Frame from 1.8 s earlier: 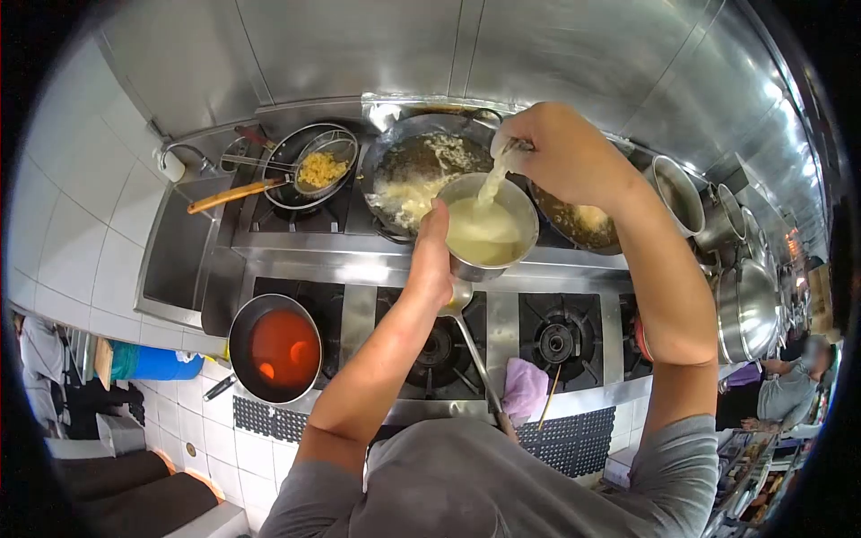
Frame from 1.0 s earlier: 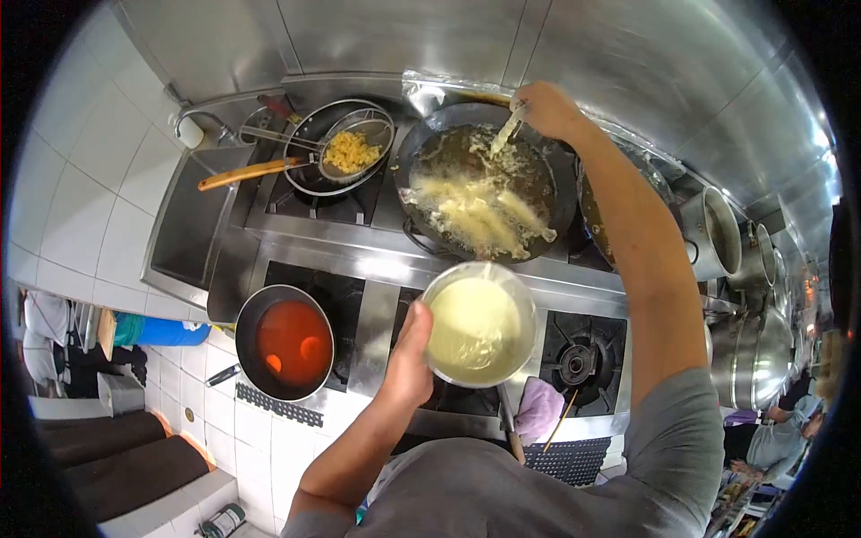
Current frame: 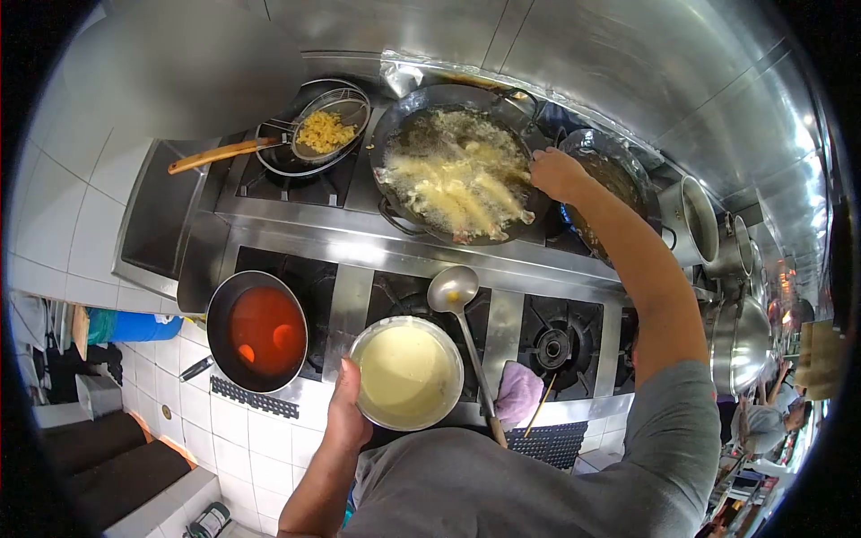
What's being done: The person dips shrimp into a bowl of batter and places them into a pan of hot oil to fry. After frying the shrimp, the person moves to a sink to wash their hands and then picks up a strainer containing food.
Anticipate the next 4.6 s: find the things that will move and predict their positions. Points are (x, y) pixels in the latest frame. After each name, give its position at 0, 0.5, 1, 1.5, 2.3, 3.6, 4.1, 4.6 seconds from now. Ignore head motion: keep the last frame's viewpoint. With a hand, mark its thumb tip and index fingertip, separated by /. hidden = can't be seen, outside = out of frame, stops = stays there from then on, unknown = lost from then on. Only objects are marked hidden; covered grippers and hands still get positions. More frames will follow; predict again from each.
metal bowl of batter: (405, 374) (414, 363) (438, 340) (461, 353) (440, 345) (470, 232) (456, 179) (378, 324)
battered shrimp: hidden hidden hidden hidden hidden (473, 219) (489, 42) (465, 107)
left hand: (342, 358)/(378, 346) (353, 351)/(385, 340) (390, 325)/(409, 311) (427, 335)/(443, 328) (402, 328)/(419, 320) (391, 201)/(446, 201) (387, 154)/(415, 158) (299, 319)/(326, 297)
right hand: (548, 183)/(546, 183) (545, 182)/(544, 182) (469, 352)/(457, 344) (486, 393)/(476, 384) (452, 363)/(447, 355) (522, 160)/(519, 147) outside (472, 80)/(482, 81)

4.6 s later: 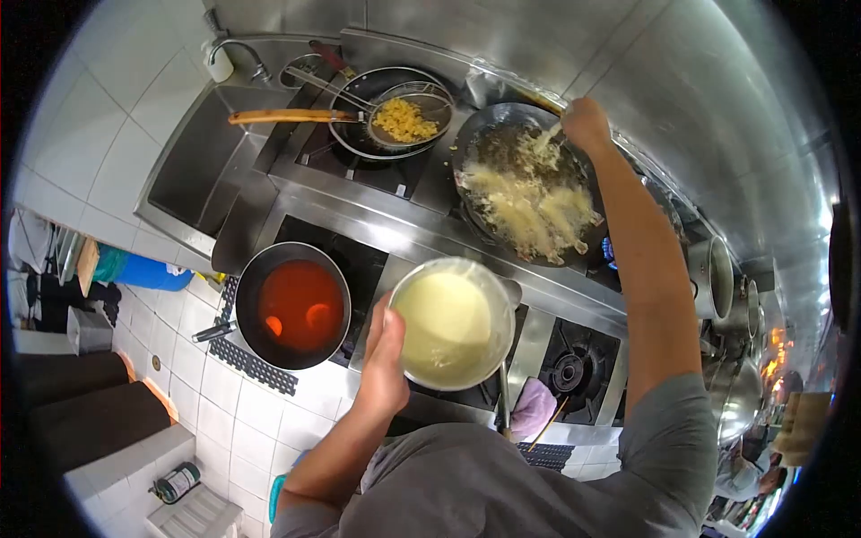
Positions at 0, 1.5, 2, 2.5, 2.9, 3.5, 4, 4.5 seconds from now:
metal bowl of batter: (451, 324) (367, 376) (439, 384) (578, 410) (602, 418) stops
wooden chopstick: (546, 425) (546, 425) (546, 425) (546, 425) (546, 425) (561, 437) (529, 200) (530, 182)
left hand: (386, 308)/(407, 290) (307, 370)/(335, 346) (399, 365)/(415, 349) (576, 392)/(570, 394) (601, 405)/(588, 405) (553, 460)/(553, 449) (519, 202)/(520, 194) (522, 167)/(522, 162)
right hand: (562, 112)/(570, 114) (468, 134)/(471, 136) (579, 243)/(563, 247) (577, 427)/(578, 416) (582, 425)/(585, 407) (582, 420)/(584, 406) (583, 423)/(588, 410) (585, 421)/(588, 413)

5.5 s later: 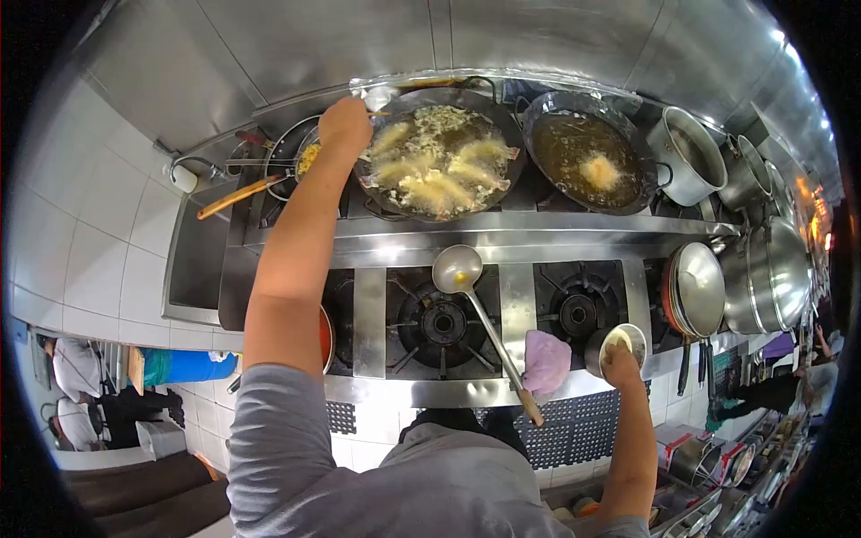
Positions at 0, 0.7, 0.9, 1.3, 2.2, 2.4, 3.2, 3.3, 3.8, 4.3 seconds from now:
metal bowl of batter: (618, 351) (618, 351) (618, 351) (618, 351) (615, 340) (587, 305) (445, 131) (444, 129) (443, 112) (395, 110)
wooden chopstick: (378, 114) (361, 127) (386, 255) (428, 369) (418, 372) stops
left hand: (363, 122)/(361, 118) (345, 142)/(346, 139) (365, 299)/(363, 293) (419, 405)/(411, 402) (600, 325)/(596, 313) (568, 279)/(550, 268) (412, 110)/(416, 117) (412, 107)/(416, 114) (410, 94)/(414, 103) (363, 95)/(367, 100)
right hand: (606, 361)/(608, 352) (606, 358)/(608, 346) (606, 358)/(607, 348) (605, 359)/(606, 349) (606, 354)/(603, 341) (577, 322)/(572, 305) (445, 152)/(444, 149) (443, 148)/(443, 147) (447, 109)/(438, 96) (475, 78)/(470, 77)

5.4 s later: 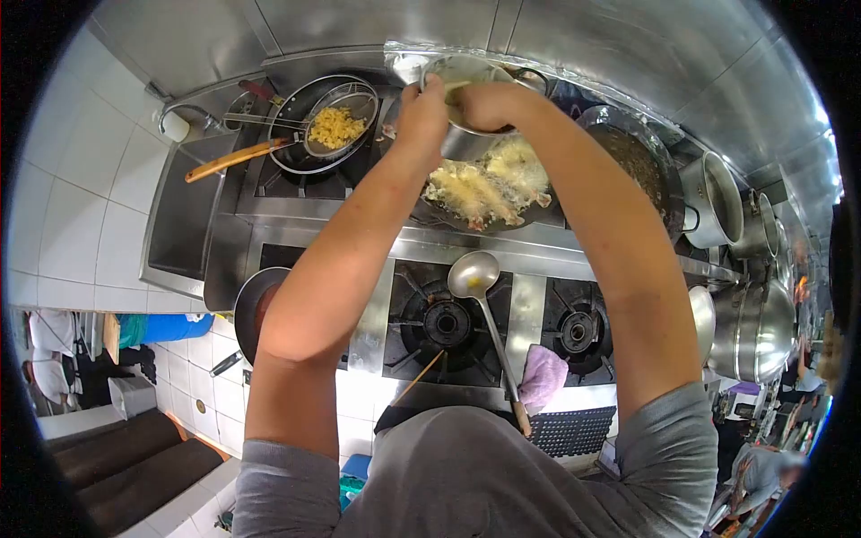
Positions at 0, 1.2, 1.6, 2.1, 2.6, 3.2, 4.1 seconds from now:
metal bowl of batter: (465, 105) (432, 102) (454, 105) (473, 119) (427, 111) (424, 118) (440, 115)
left hand: (427, 74)/(425, 80) (389, 82)/(386, 87) (413, 81)/(411, 84) (434, 92)/(434, 99) (385, 86)/(387, 96) (379, 91)/(390, 103) (395, 91)/(406, 103)
right hand: (464, 114)/(460, 103) (537, 115)/(541, 115) (471, 93)/(471, 87) (498, 116)/(488, 105) (533, 135)/(527, 132) (513, 119)/(505, 112) (552, 147)/(544, 141)

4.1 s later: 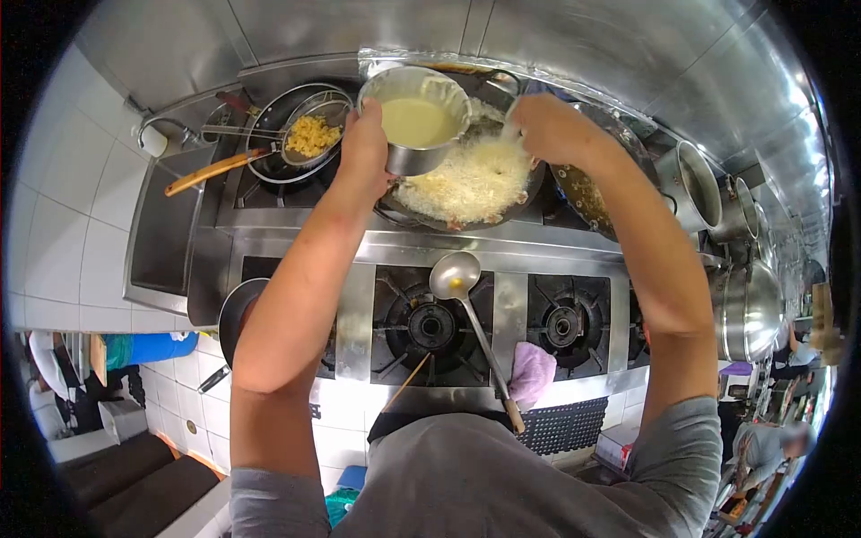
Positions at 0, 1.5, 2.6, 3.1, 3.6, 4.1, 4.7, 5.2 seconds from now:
metal bowl of batter: (414, 117) (393, 124) (379, 127) (392, 130) (344, 123) (336, 124) (377, 123) (361, 125)
left hand: (370, 95)/(381, 107) (348, 104)/(355, 108) (337, 110)/(349, 111) (346, 109)/(357, 113) (298, 112)/(307, 116) (287, 112)/(296, 115) (331, 109)/(340, 112) (312, 108)/(334, 112)
right hand: (525, 142)/(517, 137) (479, 113)/(463, 98) (415, 112)/(403, 105) (415, 137)/(401, 124) (453, 159)/(439, 154) (441, 157)/(434, 158) (387, 145)/(387, 136) (441, 116)/(423, 101)

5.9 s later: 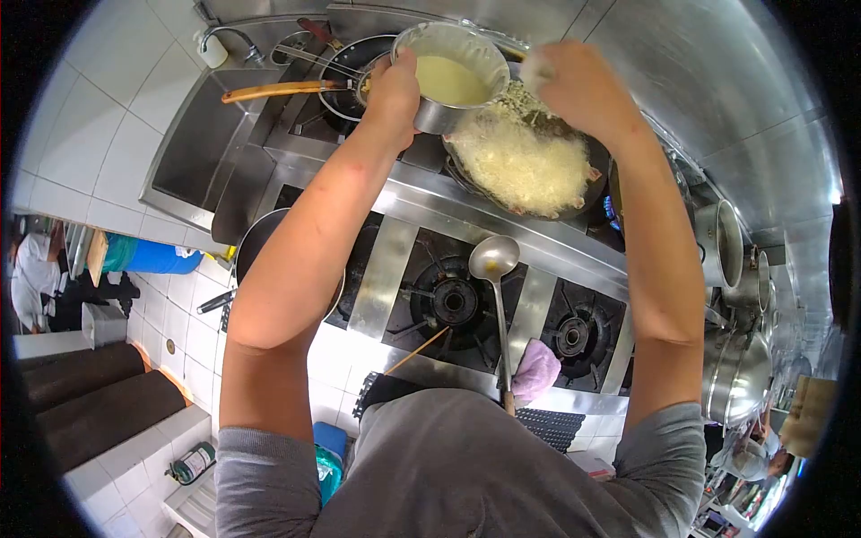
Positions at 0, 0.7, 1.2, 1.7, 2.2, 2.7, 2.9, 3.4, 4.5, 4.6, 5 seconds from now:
metal bowl of batter: (449, 75) (501, 92) (467, 76) (488, 74) (484, 66) (424, 65) (419, 66) (475, 59) (421, 60) (421, 60) (439, 60)
left hand: (409, 46)/(408, 52) (467, 62)/(465, 70) (431, 47)/(426, 55) (454, 36)/(448, 50) (442, 35)/(438, 46) (381, 41)/(384, 50) (376, 41)/(377, 50) (441, 27)/(436, 38) (381, 38)/(384, 47) (379, 38)/(382, 46) (400, 34)/(398, 45)
right hand: (541, 85)/(533, 79) (556, 96)/(541, 75) (556, 142)/(553, 140) (490, 86)/(484, 81) (534, 48)/(515, 34) (514, 90)/(511, 86) (517, 90)/(515, 86) (482, 63)/(479, 62) (497, 57)/(502, 56) (498, 60)/(503, 59) (511, 17)/(510, 14)

